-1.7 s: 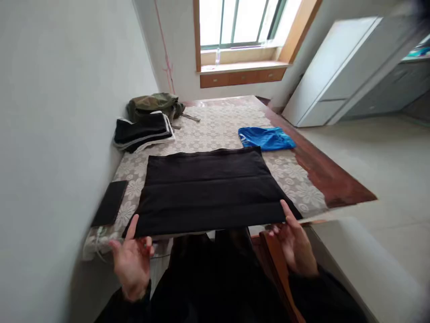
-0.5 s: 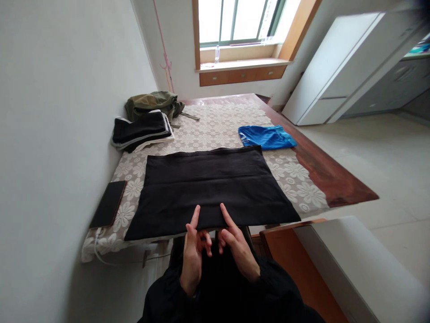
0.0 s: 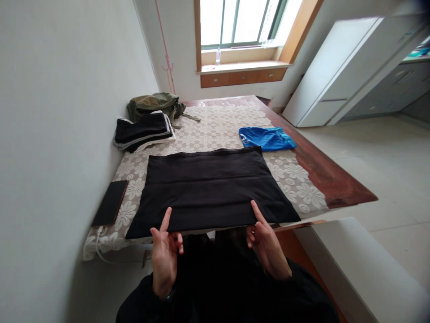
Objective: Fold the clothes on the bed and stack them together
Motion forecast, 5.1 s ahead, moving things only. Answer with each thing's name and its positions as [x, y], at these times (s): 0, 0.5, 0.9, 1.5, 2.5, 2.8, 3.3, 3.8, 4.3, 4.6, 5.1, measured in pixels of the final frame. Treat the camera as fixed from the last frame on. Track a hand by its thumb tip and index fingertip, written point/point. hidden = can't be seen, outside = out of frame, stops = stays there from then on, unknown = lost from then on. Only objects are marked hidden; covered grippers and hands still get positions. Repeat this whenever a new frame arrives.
left hand: [152, 226]/[170, 210] [132, 228]/[154, 211] [115, 232]/[140, 213] [192, 223]/[203, 208] [194, 222]/[198, 209] [184, 222]/[192, 209] [145, 228]/[168, 210] [126, 226]/[153, 209] [115, 231]/[139, 211] [161, 229]/[180, 212] [202, 227]/[209, 214]
right hand: [256, 220]/[253, 204] [287, 215]/[282, 201] [291, 214]/[284, 200] [229, 229]/[228, 206] [219, 228]/[224, 205] [231, 225]/[235, 205] [256, 219]/[255, 203] [284, 214]/[279, 200] [290, 213]/[290, 198] [265, 224]/[263, 205] [208, 240]/[211, 210]

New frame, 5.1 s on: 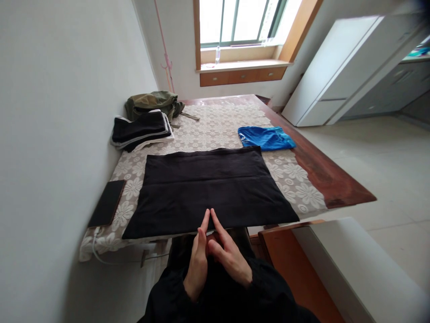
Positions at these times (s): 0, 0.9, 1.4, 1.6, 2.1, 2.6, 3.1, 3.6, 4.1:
left hand: [200, 228]/[208, 215] [133, 229]/[159, 212] [141, 235]/[138, 219] [140, 238]/[138, 225] [120, 236]/[121, 234] [118, 177]/[118, 178] [149, 166]/[148, 166] [200, 180]/[200, 167] [208, 182]/[206, 169]
right hand: [206, 242]/[210, 211] [266, 219]/[265, 203] [285, 222]/[280, 207] [291, 221]/[287, 213] [302, 216]/[297, 213] [301, 167]/[297, 167] [264, 162]/[262, 162] [225, 178]/[216, 169] [214, 181]/[212, 167]

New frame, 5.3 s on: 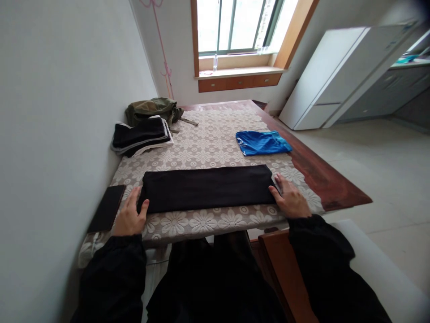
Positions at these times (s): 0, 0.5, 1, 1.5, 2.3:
black garment: [209, 188] [209, 188] [209, 201] [211, 209] [212, 209]
left hand: [147, 200]/[140, 187] [145, 213]/[145, 206] [135, 229]/[138, 224] [159, 249]/[164, 261] [213, 225]/[209, 248]
right hand: [270, 188]/[275, 174] [274, 201]/[268, 197] [288, 210]/[280, 207] [272, 236]/[269, 246] [217, 227]/[220, 250]

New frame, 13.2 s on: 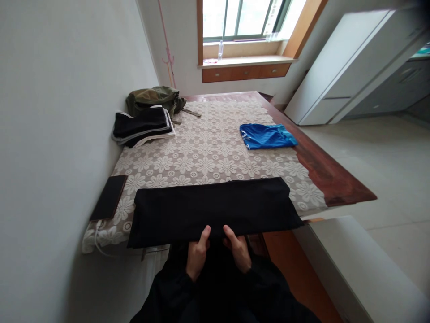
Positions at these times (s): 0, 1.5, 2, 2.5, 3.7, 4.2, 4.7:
left hand: [207, 227]/[206, 226] [193, 233]/[189, 243] [166, 229]/[167, 229] [166, 230]/[171, 229] [151, 229]/[149, 227] [214, 226]/[212, 225] [184, 226]/[183, 225]

